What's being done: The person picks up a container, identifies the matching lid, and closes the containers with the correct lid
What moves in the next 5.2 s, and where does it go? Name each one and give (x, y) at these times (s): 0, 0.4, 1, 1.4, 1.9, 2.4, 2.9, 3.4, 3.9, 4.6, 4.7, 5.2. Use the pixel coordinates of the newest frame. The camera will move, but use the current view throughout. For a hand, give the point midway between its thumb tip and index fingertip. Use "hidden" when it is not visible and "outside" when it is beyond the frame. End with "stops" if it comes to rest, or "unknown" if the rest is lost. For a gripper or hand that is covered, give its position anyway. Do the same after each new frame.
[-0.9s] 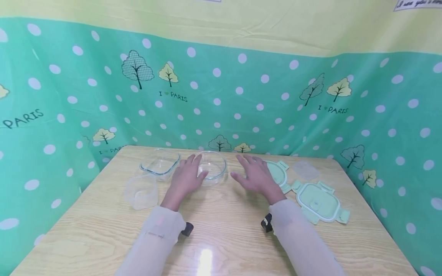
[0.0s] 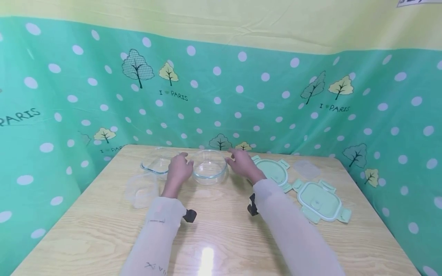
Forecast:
round clear glass container: (209, 166) (209, 166) (209, 167) (209, 167) (210, 166) (215, 164) (222, 166) (228, 170) (233, 180) (239, 191) (240, 193) (241, 200)
left hand: (185, 157) (185, 159) (187, 160) (187, 161) (188, 160) (192, 160) (201, 160) (208, 163) (213, 172) (217, 183) (217, 185) (218, 191)
right hand: (224, 155) (222, 156) (222, 160) (222, 160) (224, 160) (229, 159) (238, 161) (246, 166) (252, 174) (258, 185) (259, 187) (259, 193)

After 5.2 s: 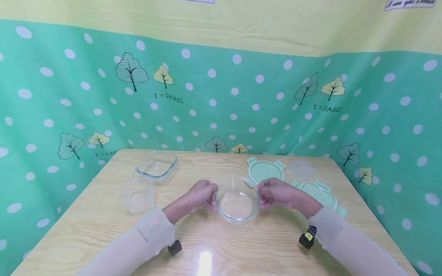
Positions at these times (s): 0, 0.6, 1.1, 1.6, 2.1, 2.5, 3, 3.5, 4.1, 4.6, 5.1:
round mint-green lid with four clips: (265, 172) (265, 172) (265, 172) (265, 172) (265, 172) (266, 175) (266, 172) (265, 171) (262, 170) (264, 168) (264, 157)
right hand: (255, 194) (257, 194) (275, 175) (285, 168) (280, 174) (281, 177) (282, 172) (281, 171) (277, 168) (279, 166) (278, 156)

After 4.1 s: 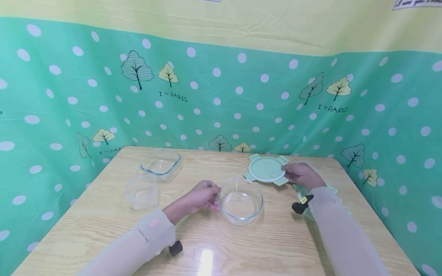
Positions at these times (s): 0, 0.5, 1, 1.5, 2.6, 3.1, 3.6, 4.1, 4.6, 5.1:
round mint-green lid with four clips: (267, 169) (268, 167) (267, 157) (258, 152) (241, 156) (241, 157) (238, 155) (237, 151) (234, 144) (238, 145)
left hand: (218, 192) (218, 193) (218, 191) (217, 170) (223, 153) (220, 154) (217, 153) (215, 150) (214, 150) (220, 151)
right hand: (280, 168) (282, 166) (282, 156) (273, 152) (257, 156) (256, 156) (255, 153) (253, 153) (254, 153) (260, 152)

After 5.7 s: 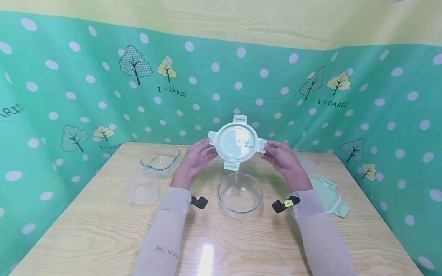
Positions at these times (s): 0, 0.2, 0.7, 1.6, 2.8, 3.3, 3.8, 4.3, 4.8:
round mint-green lid with four clips: (237, 143) (235, 146) (235, 148) (237, 146) (238, 157) (239, 170) (239, 185) (240, 191) (240, 192)
left hand: (209, 139) (205, 139) (206, 143) (208, 141) (206, 152) (205, 169) (207, 183) (208, 189) (208, 191)
right hand: (260, 145) (259, 146) (259, 148) (262, 146) (268, 163) (269, 174) (270, 191) (271, 195) (270, 198)

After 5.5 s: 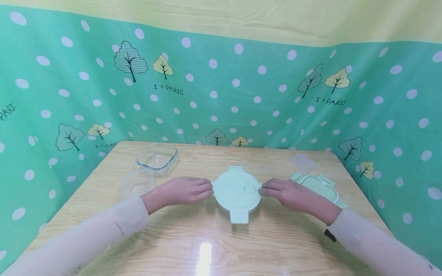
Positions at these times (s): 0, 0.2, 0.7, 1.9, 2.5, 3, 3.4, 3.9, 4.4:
left hand: (203, 191) (203, 190) (202, 191) (211, 195) (213, 192) (213, 191) (213, 192) (216, 198) (224, 186)
right hand: (266, 194) (266, 194) (263, 194) (259, 197) (258, 192) (258, 194) (258, 193) (258, 184) (254, 197)

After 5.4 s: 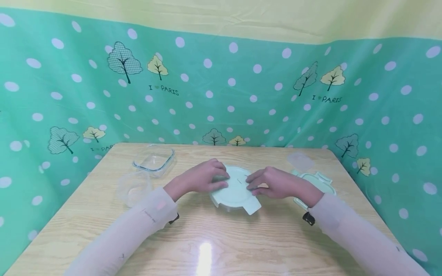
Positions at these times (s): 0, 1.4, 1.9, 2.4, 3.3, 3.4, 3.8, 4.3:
left hand: (226, 184) (223, 183) (221, 186) (203, 184) (207, 189) stops

